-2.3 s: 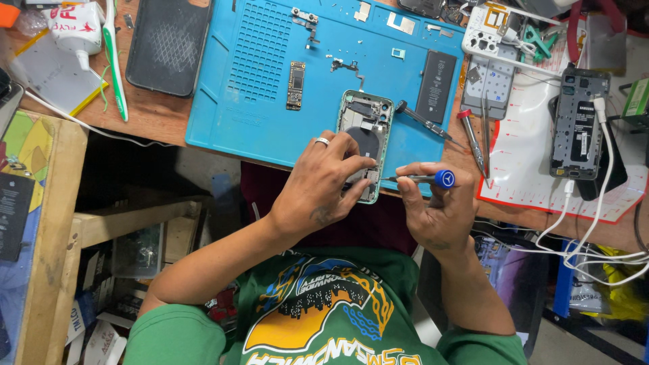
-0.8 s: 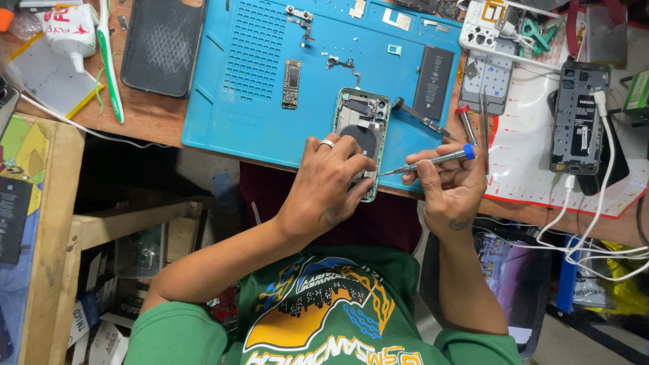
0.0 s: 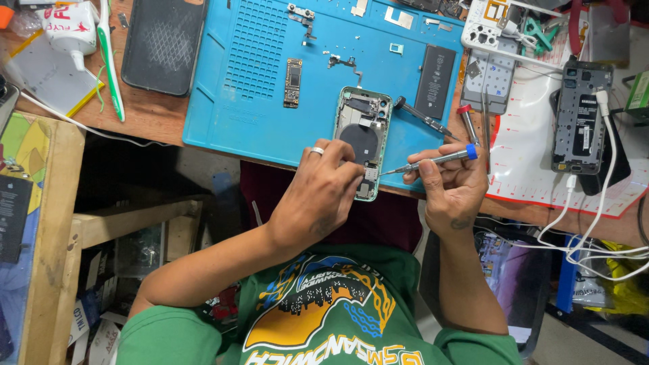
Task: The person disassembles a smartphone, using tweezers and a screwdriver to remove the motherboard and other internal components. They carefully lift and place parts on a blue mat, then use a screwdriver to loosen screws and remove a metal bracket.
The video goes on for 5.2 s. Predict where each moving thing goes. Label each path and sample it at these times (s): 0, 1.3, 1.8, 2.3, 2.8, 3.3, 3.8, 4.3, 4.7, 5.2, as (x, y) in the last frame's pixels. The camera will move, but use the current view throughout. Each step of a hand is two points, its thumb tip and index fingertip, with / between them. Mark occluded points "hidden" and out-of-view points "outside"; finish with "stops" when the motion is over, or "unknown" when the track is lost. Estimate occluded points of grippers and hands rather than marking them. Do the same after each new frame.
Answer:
blue-capped precision screwdriver: (433, 161) (433, 163) (434, 163) (438, 163) (434, 146) (461, 125) (461, 123) stops
metal tweezers: (486, 127) (486, 127) (486, 127) (486, 127) (486, 127) (486, 127) (486, 127) (496, 112) (416, 156) (395, 156)
left hand: (358, 182)/(361, 176) (351, 193)/(366, 169) (355, 178)/(371, 151) (359, 185)/(371, 167) (356, 189)/(370, 171) (366, 195)/(370, 170) (366, 204)/(369, 171) stops
right hand: (424, 161)/(444, 149) (426, 163)/(447, 151) (425, 163)/(446, 151) (429, 164)/(449, 154) (421, 148)/(444, 132) (464, 139)/(478, 131) (460, 134)/(471, 129) (494, 124)/(501, 115) (430, 167)/(421, 152) (412, 168)/(402, 155)

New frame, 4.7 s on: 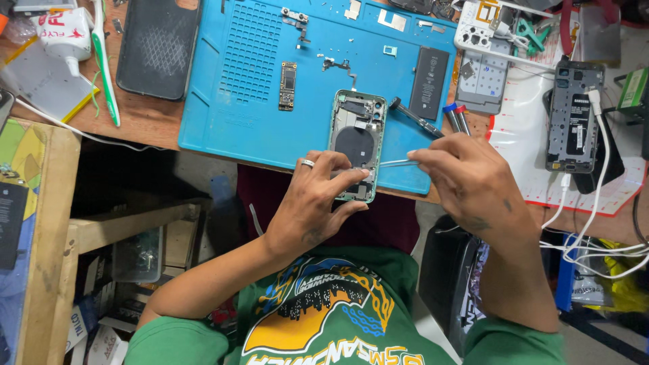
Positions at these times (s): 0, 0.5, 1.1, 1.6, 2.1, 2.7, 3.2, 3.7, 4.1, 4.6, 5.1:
metal tweezers: (408, 162) (379, 165) (380, 164) (383, 163) (386, 160) (385, 165) (392, 166) (406, 164) (400, 164) (400, 161) (402, 159)
left hand: (363, 208)/(366, 174) (363, 208)/(364, 174) (362, 209)/(363, 174) (362, 210)/(363, 173) (363, 209)/(363, 174) (364, 209)/(363, 174) (367, 181)/(363, 172) (370, 169)/(362, 167) (370, 167)/(362, 166) (361, 177)/(358, 172) (359, 181)/(366, 169)
right hand: (425, 169)/(416, 155) (408, 170)/(398, 157) (404, 167)/(399, 160) (403, 168)/(399, 160) (410, 168)/(404, 157) (401, 171)/(400, 162) (405, 169)/(408, 163) (410, 170)/(412, 163) (410, 171)/(409, 164) (407, 168)/(404, 161) (405, 167)/(402, 158)

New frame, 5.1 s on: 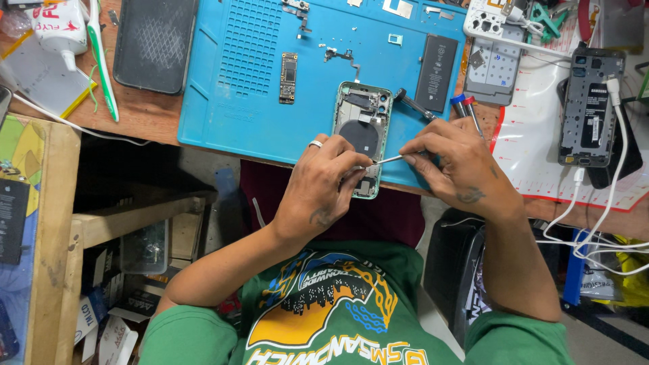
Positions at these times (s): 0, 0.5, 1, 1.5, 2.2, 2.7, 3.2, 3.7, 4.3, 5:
metal tweezers: (398, 158) (398, 157) (401, 151) (407, 144) (419, 155) (417, 157) (418, 157) (420, 157) (434, 145) (444, 146)
small silver SIM reader module: (371, 170) (370, 167) (370, 159) (364, 146) (309, 84) (271, 41) stops
left hand: (360, 176)/(367, 163) (359, 171)/(364, 160) (365, 160)/(366, 153) (364, 152)/(366, 138) (330, 3)/outside (269, 32)/(266, 29) (274, 27)/(273, 23) (272, 20)/(267, 21) (343, 204)/(335, 172) (344, 200)/(331, 168)
right hand: (409, 161)/(406, 151) (410, 159)/(407, 150) (413, 156)/(409, 144) (416, 150)/(416, 139) (423, 157)/(426, 150) (422, 158)/(425, 151) (422, 158)/(423, 151) (424, 157)/(425, 150) (437, 149)/(440, 141) (443, 156)/(448, 141)

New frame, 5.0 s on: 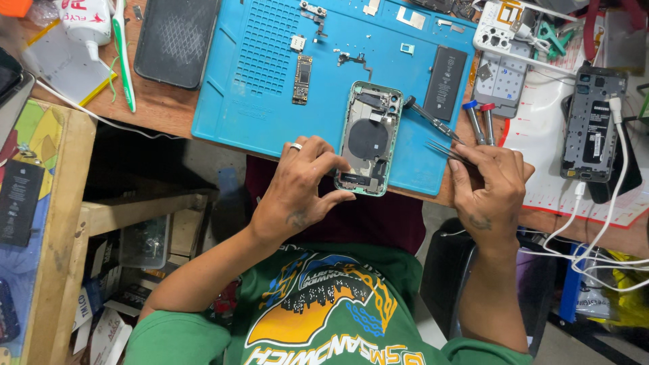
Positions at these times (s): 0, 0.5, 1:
right hand: (451, 163)/(457, 149) (447, 164)/(452, 156) (484, 137)/(491, 130)

